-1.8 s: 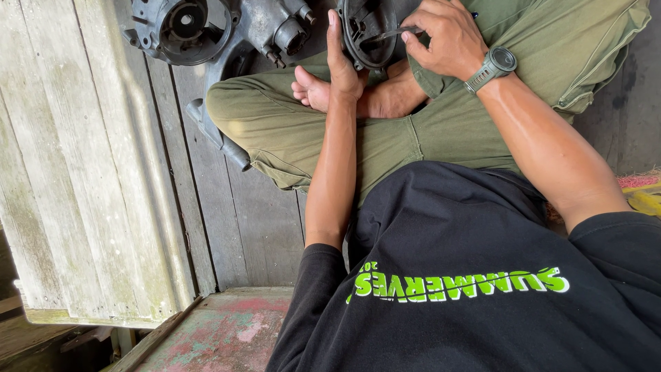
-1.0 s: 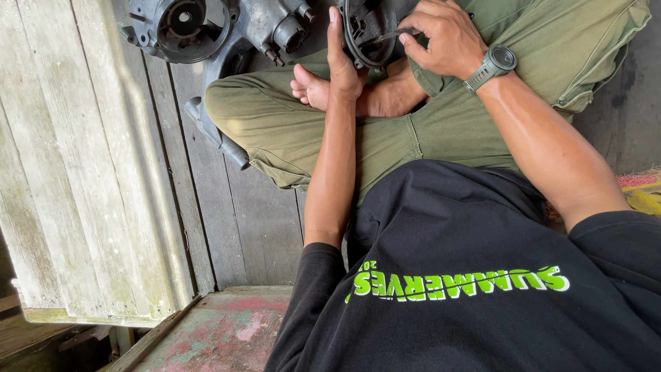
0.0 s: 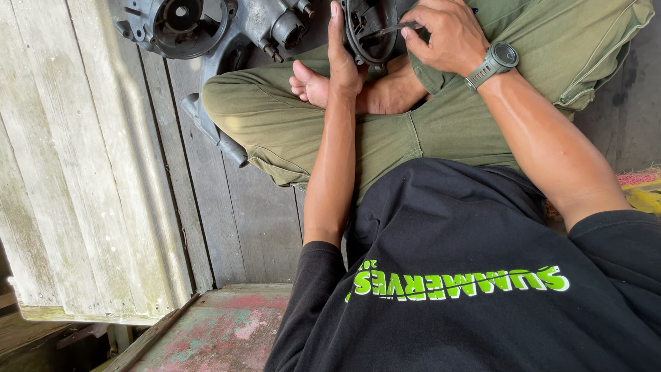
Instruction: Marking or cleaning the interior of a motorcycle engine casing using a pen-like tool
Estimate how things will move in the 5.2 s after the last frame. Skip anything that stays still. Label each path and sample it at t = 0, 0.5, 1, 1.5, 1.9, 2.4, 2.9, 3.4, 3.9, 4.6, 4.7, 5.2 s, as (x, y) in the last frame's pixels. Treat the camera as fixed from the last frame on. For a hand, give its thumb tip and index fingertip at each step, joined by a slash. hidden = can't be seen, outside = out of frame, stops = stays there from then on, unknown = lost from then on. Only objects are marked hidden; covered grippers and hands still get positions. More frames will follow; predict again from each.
left hand: (332, 8)/outside (335, 12)/outside (336, 12)/outside (337, 12)/(362, 1) (336, 11)/outside (333, 11)/outside (332, 8)/outside (331, 9)/outside (332, 10)/outside (333, 13)/outside (333, 14)/outside (341, 13)/(368, 6)

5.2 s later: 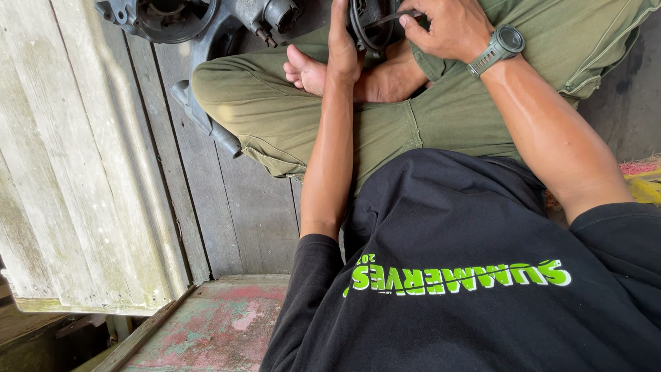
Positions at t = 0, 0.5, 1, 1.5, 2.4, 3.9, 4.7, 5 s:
round dark metal engine cover: (373, 21) (372, 19) (371, 14) (373, 11) (377, 8) (373, 51) stops
small dark cleaning brush: (396, 17) (395, 16) (394, 17) (394, 16) (396, 13) (394, 66) (381, 79) (385, 73)
left hand: outside outside outside outside outside (308, 60)/(309, 66) (312, 50)/(312, 57) (313, 52)/(310, 54)
right hand: (407, 21)/(402, 13) (406, 21)/(402, 13) (405, 21)/(401, 12) (400, 17)/(397, 10) (403, 15)/(399, 9) (407, 68)/(405, 57) (394, 74)/(390, 64) (399, 67)/(395, 56)

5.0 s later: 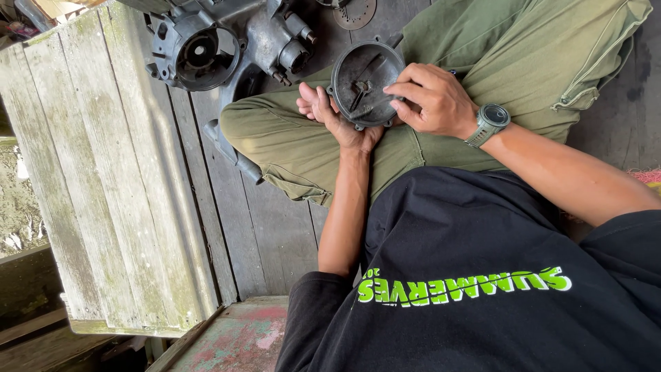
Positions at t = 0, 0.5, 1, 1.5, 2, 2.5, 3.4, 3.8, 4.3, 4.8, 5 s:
small dark cleaning brush: (380, 104) (383, 89) (382, 91) (380, 94) (383, 85) (379, 94) (381, 89) (379, 94) (382, 85) (379, 96) (383, 83)
left hand: (317, 91)/(316, 93) (318, 91)/(318, 107) (317, 91)/(319, 106) stops
right hand: (392, 98)/(387, 90) (396, 87)/(394, 79) (399, 87)/(389, 78) (398, 90)/(388, 82) (401, 82)/(391, 74) (396, 89)/(386, 81) (398, 86)/(388, 77) (395, 92)/(385, 82) (400, 83)/(389, 74) (395, 93)/(384, 85) (401, 82)/(391, 73)

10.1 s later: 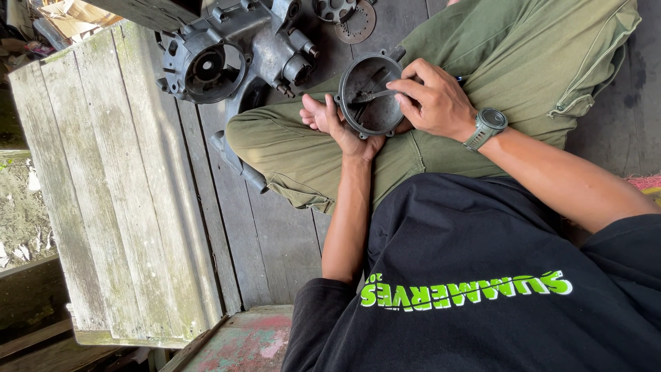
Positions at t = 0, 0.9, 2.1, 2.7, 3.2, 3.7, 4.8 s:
round dark metal engine cover: (375, 94) (375, 93) (374, 112) (370, 104) (372, 110) (372, 106) (378, 101)
small dark cleaning brush: (384, 93) (381, 101) (376, 115) (378, 105) (380, 101) (378, 107) (379, 96)
left hand: (323, 100)/(320, 112) (321, 100)/(320, 112) (318, 118)/(360, 90) (310, 111)/(355, 76) (315, 115)/(361, 84) (314, 110)/(363, 82) (333, 99)/(369, 79)
right hand: (399, 92)/(390, 84) (394, 100)/(386, 91) (393, 118)/(383, 110) (397, 105)/(387, 97) (397, 102)/(389, 94) (395, 109)/(386, 101) (398, 97)/(389, 90)

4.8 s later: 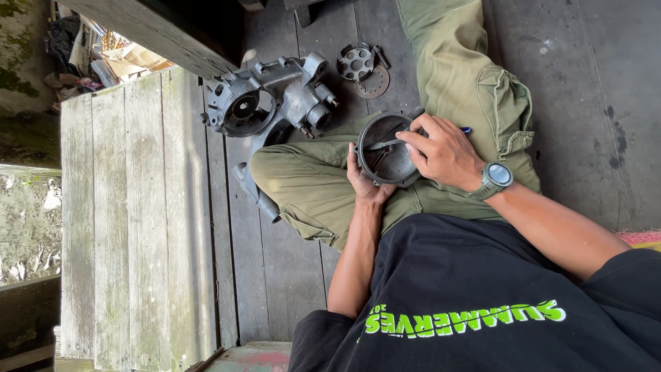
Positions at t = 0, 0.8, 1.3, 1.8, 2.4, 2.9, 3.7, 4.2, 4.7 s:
small dark cleaning brush: (393, 143) (393, 149) (397, 139) (398, 141) (397, 143) (399, 137) stops
right hand: (410, 145)/(401, 138) (408, 150)/(399, 144) (413, 141)/(406, 135) (411, 143)/(405, 138) (409, 144)/(403, 139) (413, 138)/(407, 133) stops

